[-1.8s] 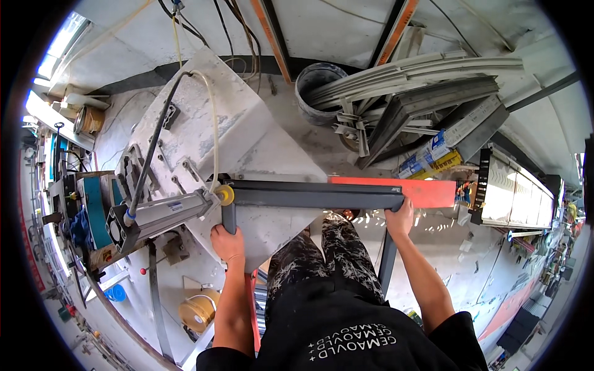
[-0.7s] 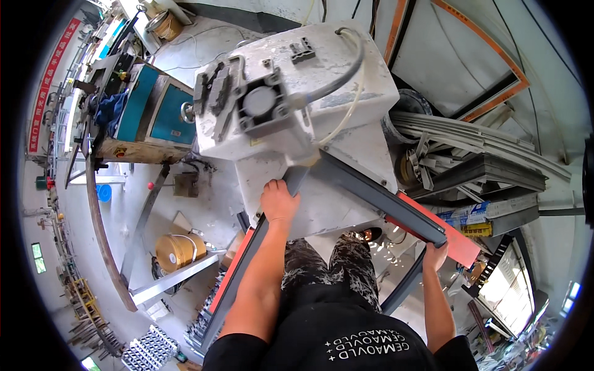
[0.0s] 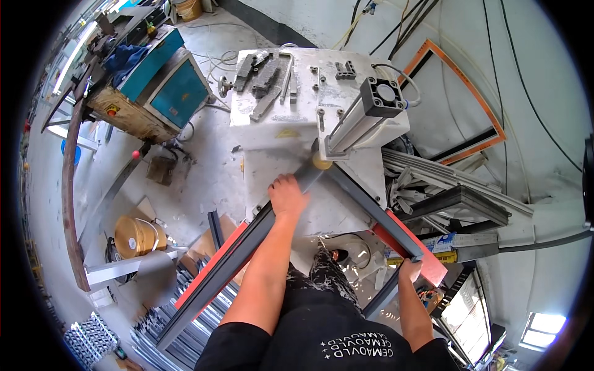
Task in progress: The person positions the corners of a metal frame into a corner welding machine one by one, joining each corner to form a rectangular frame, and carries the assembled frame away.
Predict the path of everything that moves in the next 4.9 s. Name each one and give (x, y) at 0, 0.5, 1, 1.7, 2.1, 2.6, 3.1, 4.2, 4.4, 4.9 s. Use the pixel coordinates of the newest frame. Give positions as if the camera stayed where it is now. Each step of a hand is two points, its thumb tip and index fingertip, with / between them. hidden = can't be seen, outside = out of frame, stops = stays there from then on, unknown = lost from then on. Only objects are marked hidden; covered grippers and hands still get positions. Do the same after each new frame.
dark gray rectangular metal frame: (357, 197) (362, 201) (359, 201) (357, 199) (357, 198) (357, 198) (357, 198) (279, 226) (277, 225) (363, 198)

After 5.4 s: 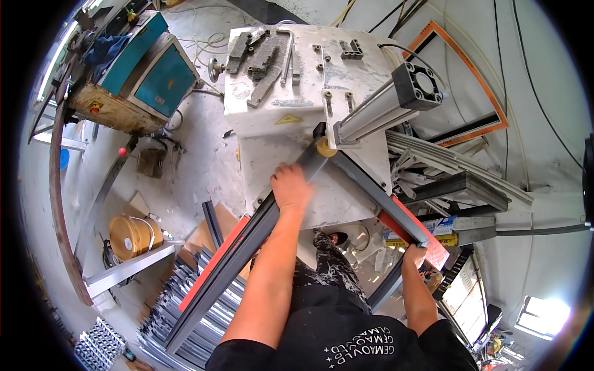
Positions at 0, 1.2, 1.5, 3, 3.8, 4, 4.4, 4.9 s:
dark gray rectangular metal frame: (366, 184) (364, 186) (361, 182) (378, 198) (375, 193) (370, 194) (375, 198) (386, 218)
left hand: (307, 182)/(293, 169) (304, 182)/(290, 172) (303, 181)/(291, 170) (293, 171)/(281, 165) (274, 186)/(262, 178) (272, 201)/(260, 193) (289, 251)/(274, 248) (258, 305)/(252, 301)
right hand: (415, 246)/(420, 250) (413, 247)/(419, 251) (414, 245)/(420, 249) (377, 281)/(398, 278) (307, 354)/(316, 351) (320, 358)/(328, 354) (379, 353)/(390, 344) (425, 308)/(432, 293)

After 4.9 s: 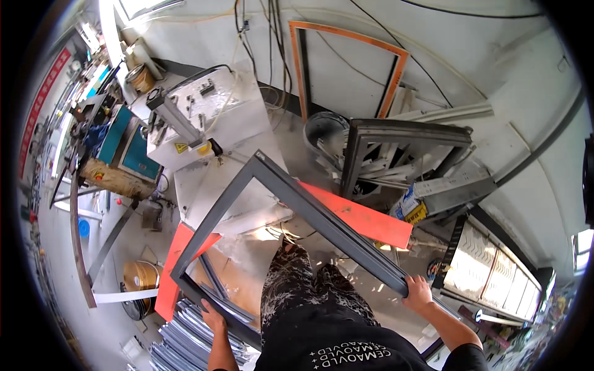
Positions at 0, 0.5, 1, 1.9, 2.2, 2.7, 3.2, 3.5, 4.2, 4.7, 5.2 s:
dark gray rectangular metal frame: (302, 204) (282, 204) (275, 196) (283, 205) (282, 205) (275, 191) (272, 192) (270, 191) (277, 198) stops
left hand: (202, 300)/(208, 302) (207, 309)/(211, 317) (195, 293)/(203, 304) (190, 291)/(205, 307) (191, 294)/(204, 310) (165, 252)/(163, 261) (181, 187)/(185, 197) (183, 186)/(186, 196) stops
right hand: (403, 300)/(407, 279) (391, 263)/(386, 245) (377, 242)/(373, 222) (302, 215)/(304, 197) (300, 211)/(303, 198) (296, 210)/(301, 198) (298, 210)/(303, 197) (298, 211)/(302, 197) (249, 188)/(246, 182) (284, 136)/(232, 137) (281, 126)/(251, 153)

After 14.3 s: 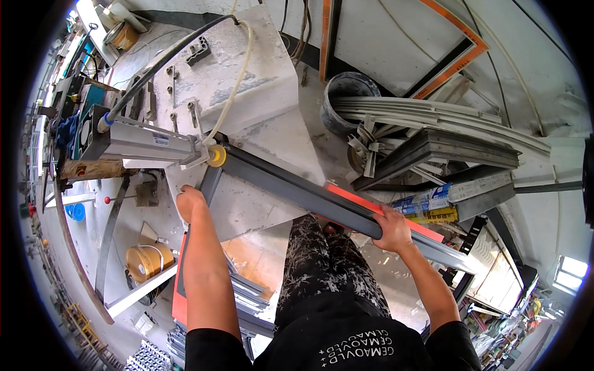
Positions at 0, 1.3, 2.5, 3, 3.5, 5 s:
dark gray rectangular metal frame: (301, 193) (300, 193) (301, 194) (302, 194) (299, 194) (288, 187)

